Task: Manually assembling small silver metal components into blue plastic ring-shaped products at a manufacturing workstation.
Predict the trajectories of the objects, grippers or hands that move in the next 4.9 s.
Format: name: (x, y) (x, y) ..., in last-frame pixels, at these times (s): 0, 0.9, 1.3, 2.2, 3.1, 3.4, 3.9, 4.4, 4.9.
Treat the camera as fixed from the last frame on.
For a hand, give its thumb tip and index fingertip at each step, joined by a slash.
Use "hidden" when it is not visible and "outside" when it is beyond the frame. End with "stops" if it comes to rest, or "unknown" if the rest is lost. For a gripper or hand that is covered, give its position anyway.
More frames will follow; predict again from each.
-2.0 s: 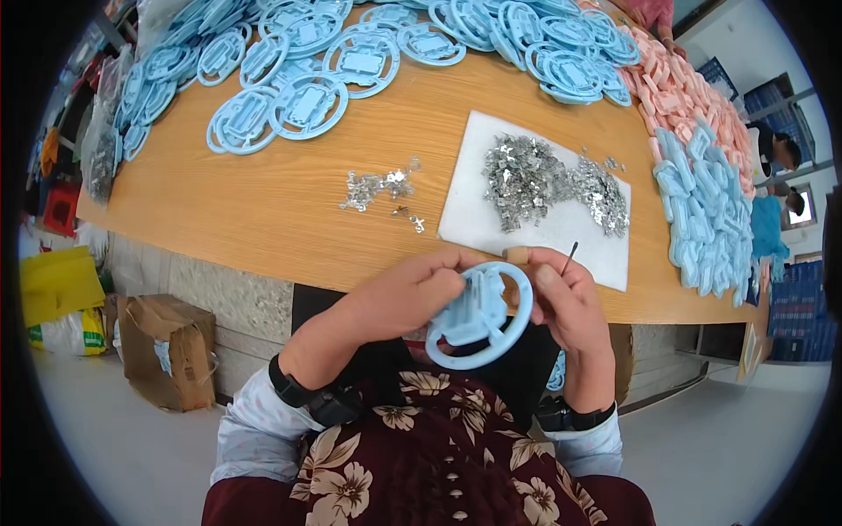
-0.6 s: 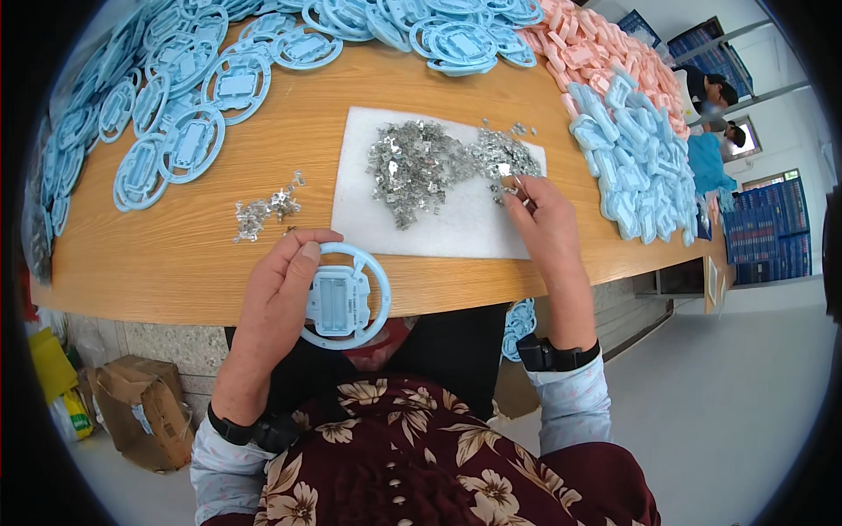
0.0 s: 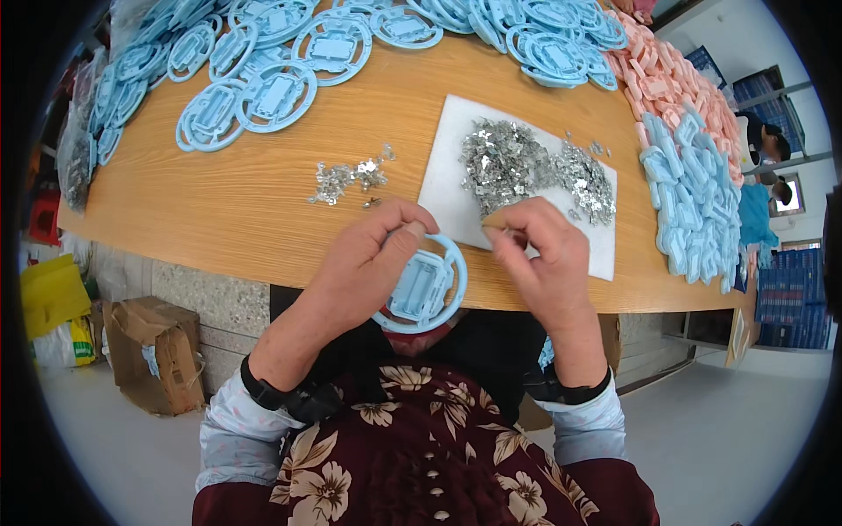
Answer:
blue plastic ring: (420, 283) (417, 279) (418, 279) (419, 278) (426, 276) (425, 273) (443, 290) (421, 279) (484, 276)
thin metal hand tool: (510, 234) (484, 254) (470, 250) (447, 259) (486, 253) (501, 251) (512, 247) (491, 251) (548, 247)
small silver metal clip: (484, 226) (441, 249) (434, 251) hidden hidden hidden hidden hidden hidden
left hand: (418, 227)/(430, 235) (404, 220)/(424, 219) (403, 220)/(423, 217) (406, 220)/(422, 218) (412, 225)/(427, 217) (408, 225)/(431, 218) (427, 262)/(452, 245) (433, 262)/(471, 269) (437, 290)/(444, 241)
right hand: (496, 233)/(500, 227) (448, 261)/(456, 249) (443, 258)/(451, 247) (462, 280)/(452, 254) (474, 281)/(456, 257) (479, 260)/(491, 245) (512, 264)/(486, 254) (453, 280)/(450, 252) (509, 294)/(500, 277)

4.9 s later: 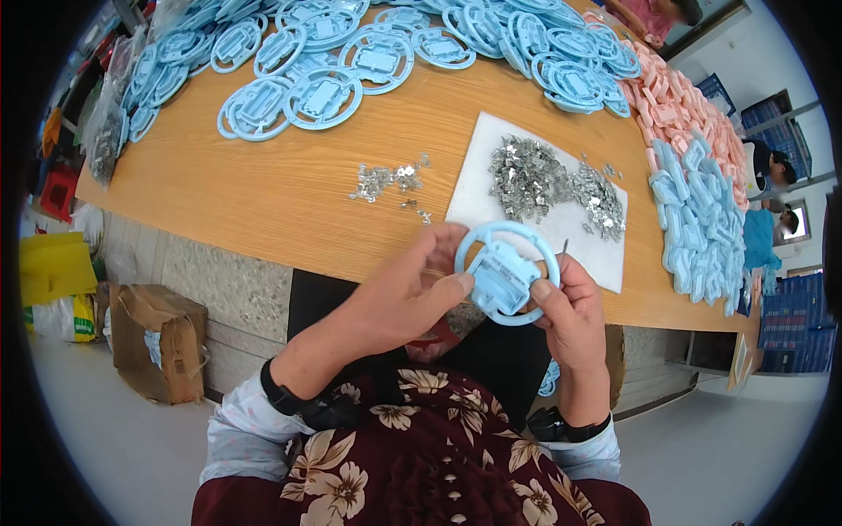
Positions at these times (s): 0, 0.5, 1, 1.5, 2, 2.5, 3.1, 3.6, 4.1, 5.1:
blue plastic ring: (507, 274) (394, 280) (408, 278) (422, 279) (442, 252) (442, 244) (448, 253) (450, 253) (449, 250) (439, 265)
thin metal hand tool: (564, 250) (438, 204) (484, 190) (484, 214) (525, 248) (506, 229) (477, 228) (479, 244) (511, 235) (517, 246)
small silver metal clip: hidden (425, 213) (438, 223) (454, 237) (481, 228) (475, 235) hidden hidden hidden hidden
left hand: (464, 283)/(472, 241) (387, 237)/(402, 232) (424, 236)/(422, 235) (438, 240)/(435, 236) (429, 205)/(444, 202) (422, 207)/(435, 194) (423, 218)/(439, 204) (425, 217)/(441, 200) (426, 215)/(446, 196) (457, 232)/(481, 255)
right hand: (529, 291)/(521, 276) (436, 222)/(443, 205) (446, 218)/(461, 226) (468, 243)/(477, 237) (491, 242)/(495, 245) (478, 245)/(487, 246) (481, 250)/(492, 249) (486, 267)/(484, 237) (494, 246)/(498, 221) (471, 263)/(481, 236)

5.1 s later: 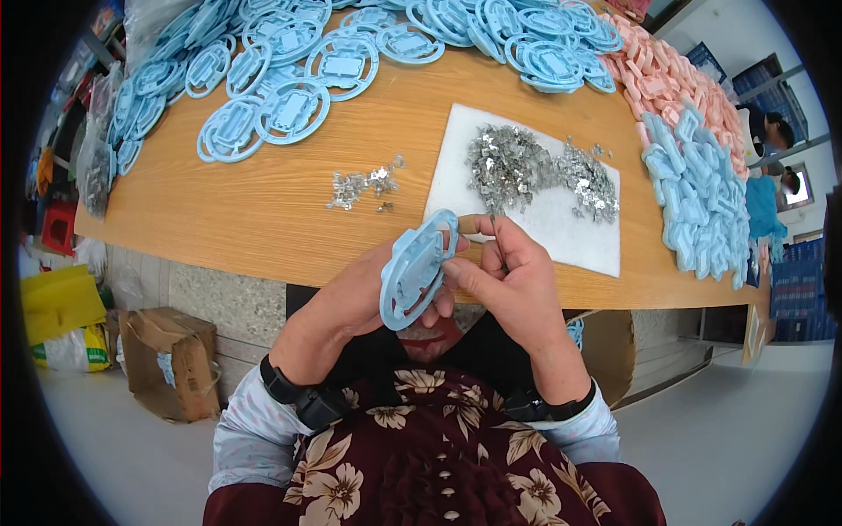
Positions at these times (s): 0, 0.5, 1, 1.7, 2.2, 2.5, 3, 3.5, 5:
blue plastic ring: (418, 268) (411, 255) (447, 261) (408, 252) (405, 249) (396, 243) (396, 254) (493, 282) hidden
blue plastic ring: (292, 110) (292, 110) (292, 110) (292, 110) (292, 110) (292, 110) (292, 110) (292, 110) (427, 216)
thin metal hand tool: (499, 241) (464, 242) (469, 236) (475, 228) (431, 230) (420, 243) (479, 249) (554, 247) hidden
left hand: (431, 233)/(463, 253) (415, 226)/(450, 235) (414, 241)/(432, 217) (407, 230)/(432, 222) (404, 221)/(432, 206) (404, 220)/(438, 205) (402, 227)/(458, 220) (471, 254)/(483, 217) (371, 191)/(390, 180)
right hand: (451, 263)/(461, 233) (469, 253)/(463, 231) (474, 255)/(467, 227) (475, 254)/(471, 232) (451, 266)/(434, 230) (442, 266)/(426, 235) (489, 267)/(487, 250) (537, 265)/(522, 256) (561, 264)/(550, 244)

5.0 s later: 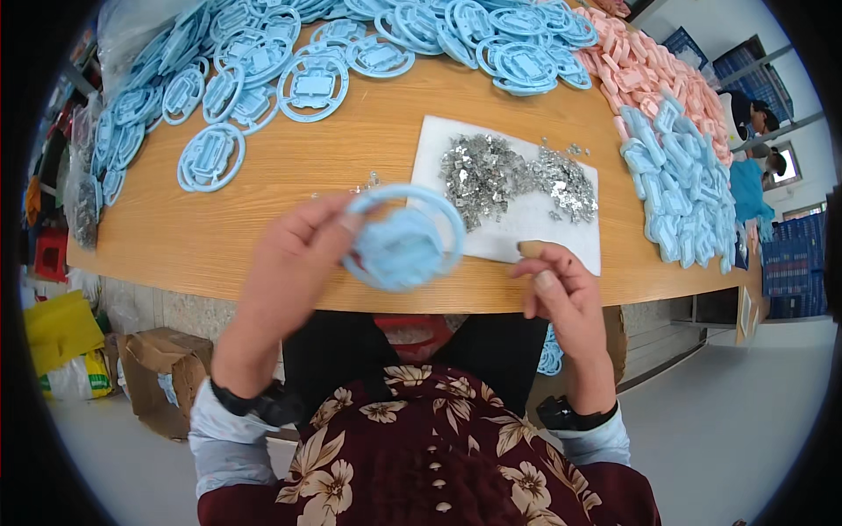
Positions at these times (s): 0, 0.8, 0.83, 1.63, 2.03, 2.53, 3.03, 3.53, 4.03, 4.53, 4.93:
blue plastic ring: (401, 238) (431, 284) (429, 283) (417, 297) (418, 295) (437, 295) (442, 293) (442, 292) (439, 278) (432, 225) (432, 250)
thin metal hand tool: hidden hidden hidden (519, 232) (507, 230) (508, 226) (523, 251) (506, 226) (524, 218) (508, 251) (513, 251)
small silver metal clip: hidden hidden hidden hidden (490, 227) (492, 229) (476, 238) (466, 235) (488, 236) (476, 274) (483, 276)
left hand: (346, 217)/(364, 202) (429, 253)/(439, 252) (421, 250)/(432, 251) (411, 260)/(424, 259) (414, 255)/(427, 255) (458, 248)/(455, 243) (465, 238)/(460, 237) (455, 234)/(452, 238) (443, 239)/(451, 237) (399, 204)/(408, 188) (415, 227)/(423, 208)
right hand: (537, 272)/(526, 251) (526, 248)/(520, 243) (537, 243)/(533, 236) (498, 232)/(500, 219) (497, 233)/(498, 222) (500, 236)/(505, 227) (488, 252)/(495, 238) (475, 244)/(475, 238) (494, 238)/(494, 241) (480, 274)/(480, 272) (486, 277)/(488, 275)

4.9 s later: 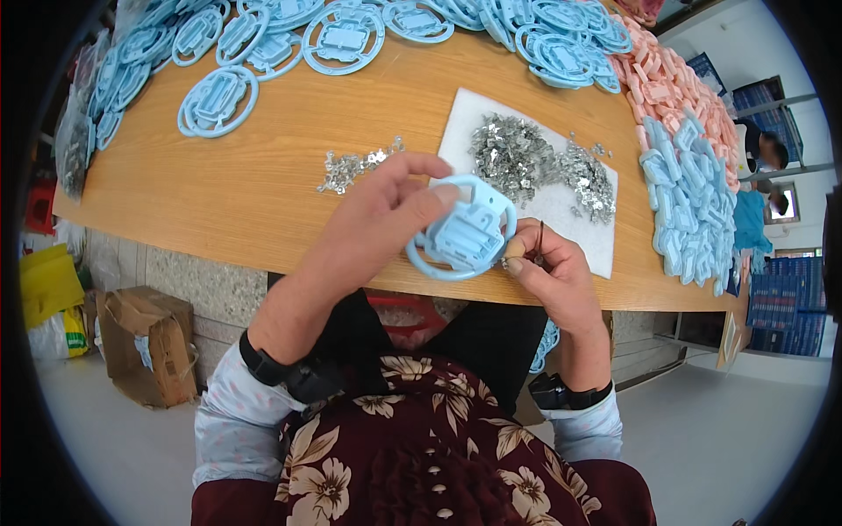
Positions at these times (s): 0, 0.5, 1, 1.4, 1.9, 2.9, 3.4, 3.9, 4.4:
blue plastic ring: (460, 227) (460, 245) (458, 245) (459, 245) (462, 264) (446, 297) (392, 301) (356, 252) (376, 257)
thin metal hand tool: (539, 241) (546, 250) (513, 263) (485, 274) (542, 240) (509, 240) (489, 240) (415, 197) (595, 223)
small silver metal clip: (505, 263) (504, 242) (493, 237) hidden hidden hidden hidden hidden hidden
left hand: (444, 200)/(451, 182) (465, 231)/(464, 213) (463, 229)/(465, 209) (462, 228)/(465, 209) (460, 249)/(465, 201) (435, 273)/(458, 248) (385, 276)/(402, 240) (351, 217)/(358, 201) (365, 211)/(377, 204)
right hand: (508, 265)/(510, 262) (513, 250)/(518, 243) (496, 253)/(504, 243) (500, 274)/(502, 246) (506, 248)/(485, 246) (474, 296)/(468, 265) (437, 254)/(447, 236) (419, 201)/(419, 191) (578, 216)/(581, 208)

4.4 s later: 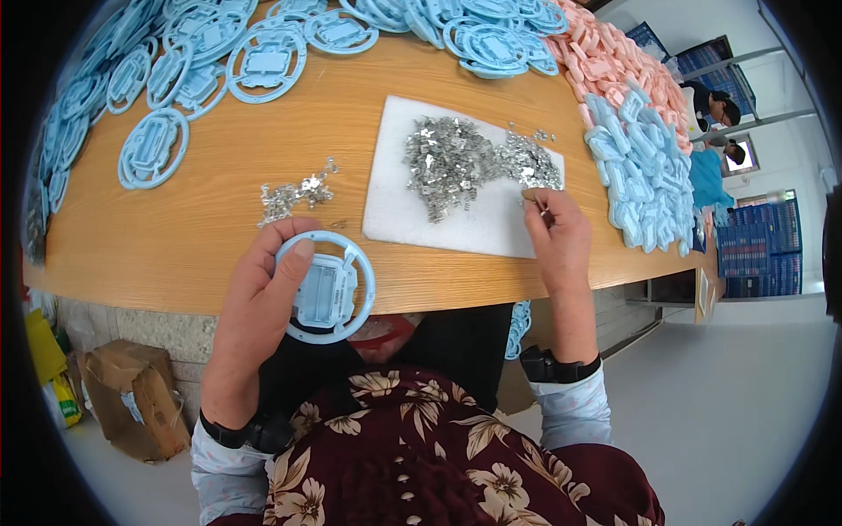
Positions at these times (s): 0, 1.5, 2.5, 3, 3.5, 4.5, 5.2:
blue plastic ring: (324, 287) (397, 284) (400, 284) (404, 282) (420, 303) (406, 297) (350, 266)
thin metal hand tool: (543, 212) (419, 264) hidden hidden (460, 243) (485, 246) (445, 230)
small silver metal clip: (522, 199) (405, 254) hidden hidden hidden hidden hidden
left hand: (304, 244)/(316, 232) (375, 240)/(392, 220) (376, 241)/(393, 222) (375, 242)/(391, 220) (394, 269)/(419, 248) (369, 283)/(386, 255) (314, 274)/(324, 237)
right hand: (525, 208)/(526, 199) (421, 272)/(418, 259) (454, 279)/(433, 255) (452, 277)/(436, 258) (455, 258)/(441, 263) (469, 261)/(441, 258) (402, 260)/(391, 251)

